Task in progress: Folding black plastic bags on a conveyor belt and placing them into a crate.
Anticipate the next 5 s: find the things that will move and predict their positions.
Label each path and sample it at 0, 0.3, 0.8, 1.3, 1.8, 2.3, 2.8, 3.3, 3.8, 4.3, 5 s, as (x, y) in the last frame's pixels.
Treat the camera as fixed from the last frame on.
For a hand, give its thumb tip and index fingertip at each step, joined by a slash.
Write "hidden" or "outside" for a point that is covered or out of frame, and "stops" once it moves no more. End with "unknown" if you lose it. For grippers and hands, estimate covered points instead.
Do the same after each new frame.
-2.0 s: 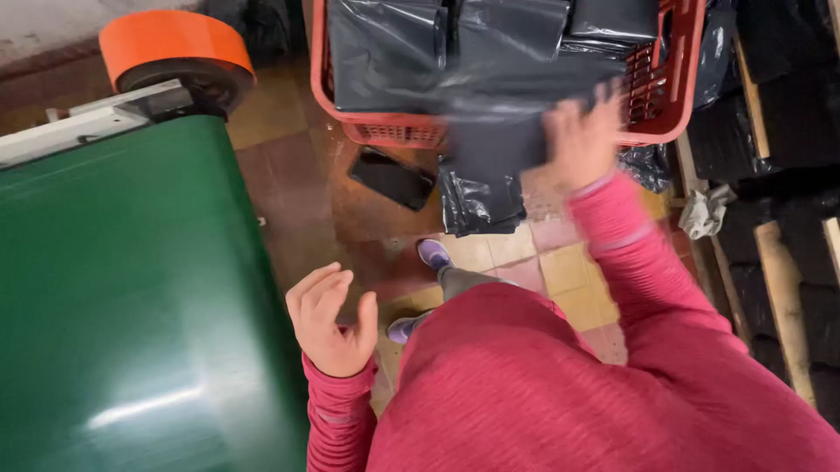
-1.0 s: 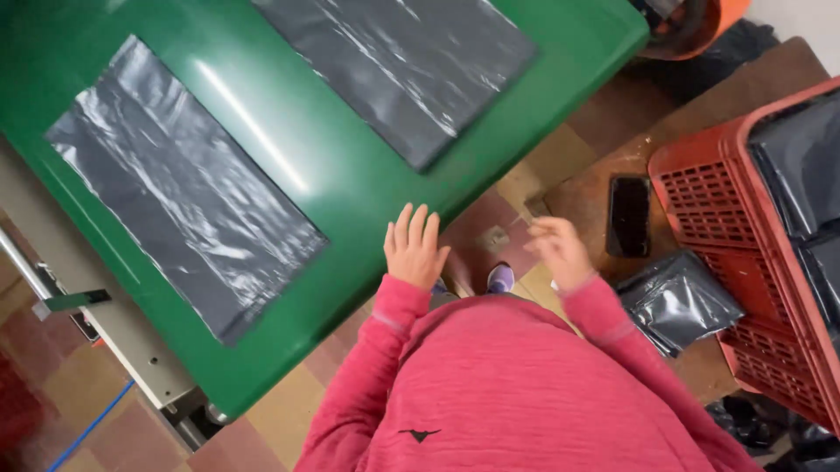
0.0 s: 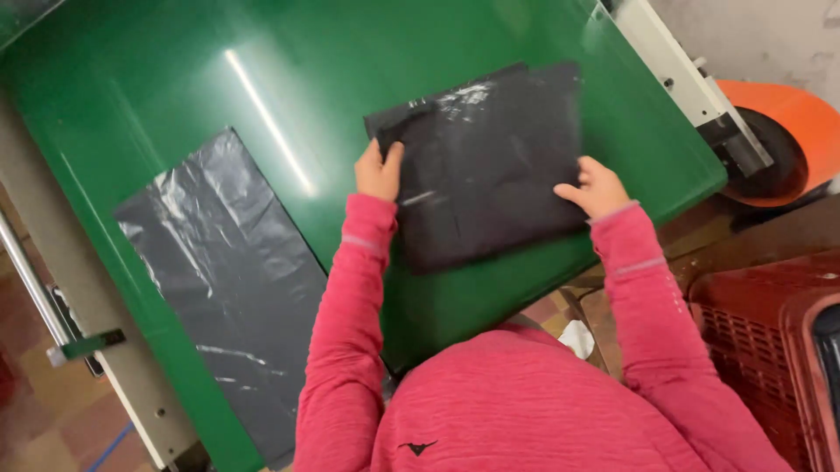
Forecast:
black plastic bag: (486, 168) (464, 152) (478, 130) (506, 159) (541, 189) (522, 205) (482, 268) stops
black plastic bag: (230, 288) (230, 288) (230, 288) (230, 288) (230, 288) (230, 288) (300, 244) (302, 244) (310, 268) (333, 257) (328, 269)
left hand: (398, 142)/(395, 138) (387, 129)/(375, 126) (480, 171)/(469, 139) (383, 170)/(427, 156) (468, 252)/(463, 251) (482, 188)/(466, 190) (383, 303)/(333, 264) (295, 360)/(294, 342) (223, 334)/(210, 327) (232, 224)/(220, 219) (186, 290)/(238, 265)
right hand: (557, 188)/(564, 165) (552, 193)/(568, 180) (513, 86)/(521, 59) (579, 183)/(569, 177) (507, 264)/(496, 230) (544, 213)/(528, 201) (453, 328)/(454, 293) (374, 335)/(350, 320) (377, 276)/(374, 264) (330, 201)/(325, 177) (355, 296)/(344, 292)

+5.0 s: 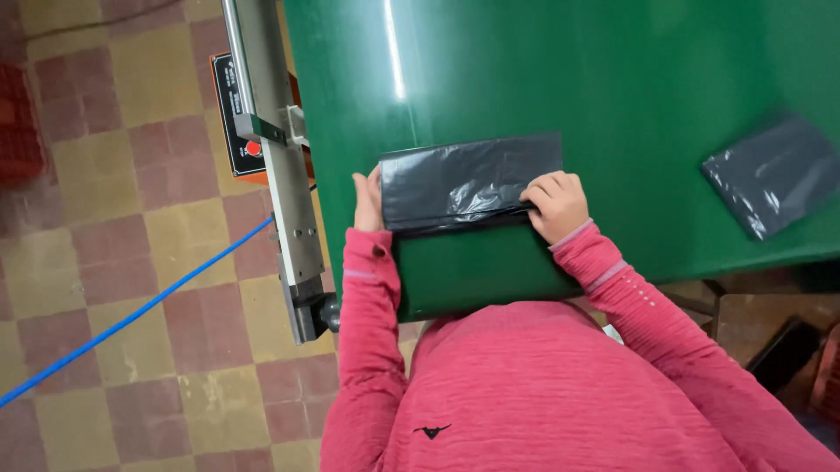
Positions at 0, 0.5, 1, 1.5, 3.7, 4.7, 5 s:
black plastic bag: (470, 184) (487, 193) (498, 184) (557, 200) hidden hidden hidden
left hand: (351, 175)/(394, 160) (446, 263)/(437, 260) (478, 180)/(457, 179) (567, 197)/(558, 191) (800, 299)/(810, 285) (775, 298)/(816, 266) outside
right hand: (530, 206)/(524, 199) (470, 279)/(456, 255) (533, 201)/(525, 195) (619, 210)/(634, 199) outside outside/(831, 251) outside

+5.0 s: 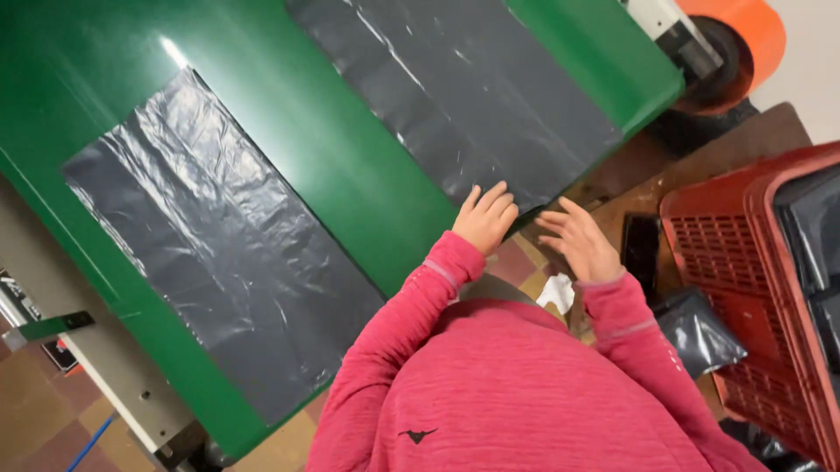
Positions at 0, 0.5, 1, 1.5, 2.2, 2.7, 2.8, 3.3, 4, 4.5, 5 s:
black plastic bag: (453, 81) (475, 118) (452, 95) (438, 85) (461, 125) (490, 169) (490, 176) (468, 177) stops
black plastic bag: (220, 243) (220, 243) (220, 243) (220, 243) (220, 243) (220, 243) (220, 243) (220, 243) (293, 214) (313, 234) (331, 228)
left hand: (504, 219)/(510, 204) (388, 103)/(384, 93) (359, 64)/(349, 60) (407, 80)/(410, 76) (428, 206)/(412, 172) (441, 157)/(450, 181) (445, 162)/(445, 180) (407, 238)/(368, 206) (279, 351)/(271, 334) (219, 322)/(209, 313) (207, 208)/(196, 206)
right hand: (583, 221)/(564, 198) (556, 119)/(552, 94) (475, 1)/outside (452, 19)/(452, 0) (507, 155)/(495, 137) (501, 216)/(493, 206) (508, 202)/(497, 196) (464, 270)/(464, 237) (378, 305)/(355, 299) (375, 235)/(367, 226) (294, 165)/(287, 136)

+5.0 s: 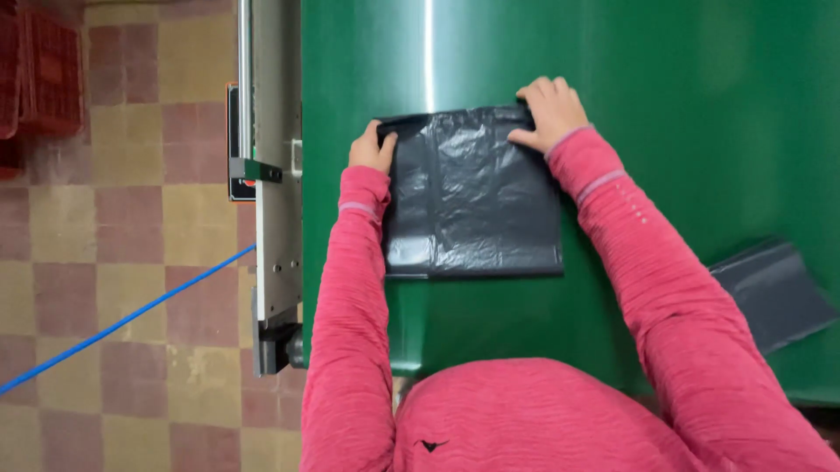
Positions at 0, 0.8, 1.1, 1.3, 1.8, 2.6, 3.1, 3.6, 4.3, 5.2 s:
black plastic bag: (774, 294) (774, 294) (774, 294) (774, 294) (774, 294) outside outside outside hidden hidden
black plastic bag: (472, 193) (465, 193) (478, 188) (500, 208) (501, 204) (739, 164) (717, 186) outside hidden hidden
left hand: (394, 132)/(383, 124) (399, 227)/(366, 193) (420, 255)/(415, 253) (474, 247)/(471, 246) (504, 211)/(476, 199) (821, 150)/(786, 137) (798, 186)/(796, 161) outside (758, 370)/(770, 362) (662, 317)/(699, 280)
right hand: (509, 133)/(519, 99) (531, 237)/(526, 231) (470, 274)/(454, 245) (476, 290)/(467, 276) (531, 238)/(527, 231) outside (839, 216)/outside outside outside (805, 313)/(753, 288)

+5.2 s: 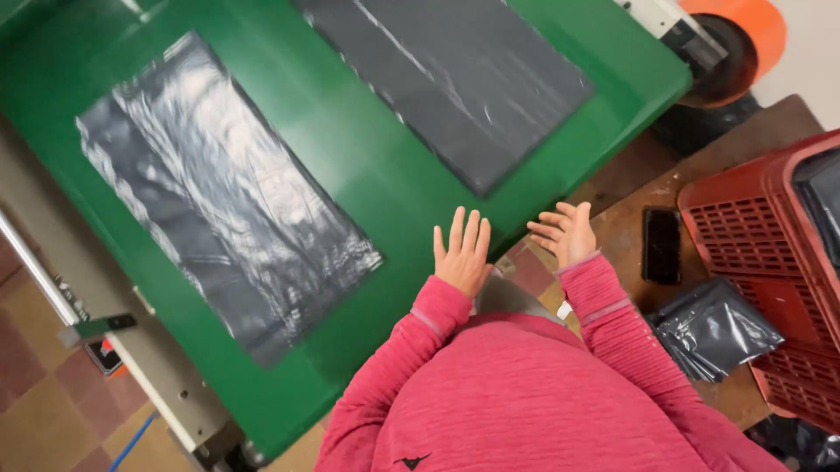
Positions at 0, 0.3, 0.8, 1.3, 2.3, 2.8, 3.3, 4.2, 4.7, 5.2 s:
black plastic bag: (446, 68) (451, 100) (464, 121) (450, 97) (458, 108) (474, 120) (469, 147) (472, 153) stops
black plastic bag: (226, 197) (226, 197) (226, 197) (226, 197) (226, 197) (226, 197) (226, 197) (264, 221) (263, 256) (269, 253)
left hand: (490, 266)/(485, 221) (502, 228)/(506, 198) (389, 114)/(390, 114) (368, 79)/(352, 77) (366, 147)/(393, 133) (457, 206)/(448, 202) (436, 142)/(423, 151) (296, 293)/(288, 275) (314, 332)/(307, 326) (337, 353)/(314, 330)
right hand: (586, 202)/(557, 203) (584, 208)/(560, 203) (556, 156)/(553, 129) (530, 101)/(549, 88) (532, 117)/(521, 111) (462, 203)/(452, 179) (504, 163)/(491, 161) (382, 248)/(372, 238) (390, 300)/(370, 272) (383, 288)/(382, 281)

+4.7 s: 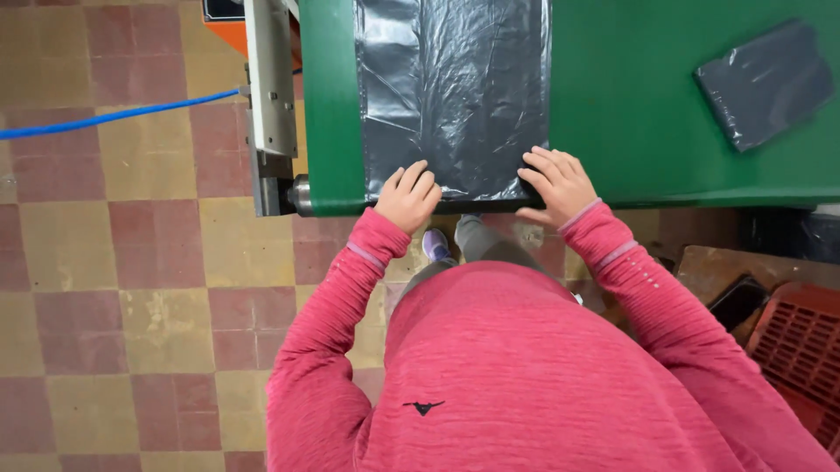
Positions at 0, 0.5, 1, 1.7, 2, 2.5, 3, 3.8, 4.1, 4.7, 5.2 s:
black plastic bag: (764, 85) (764, 85) (764, 85) (764, 85) (764, 85) (764, 85) (764, 85) (764, 85) outside outside outside
black plastic bag: (454, 85) (456, 85) (516, 113) (487, 113) (485, 113) (494, 110) (542, 125) (771, 42) (795, 11) (813, 88) outside
left hand: (432, 197)/(433, 187) (439, 230)/(433, 195) (441, 116)/(437, 105) (439, 56)/(451, 64) (359, 78)/(406, 66) (428, 146)/(429, 117) (502, 137)/(505, 143) outside outside outside outside
right hand: (521, 210)/(524, 171) (520, 195)/(526, 188) (629, 110)/(632, 107) (530, 39)/(533, 19) (556, 111)/(556, 98) (552, 139)/(551, 130) (510, 191)/(504, 175) (803, 60)/outside (834, 24)/outside outside outside

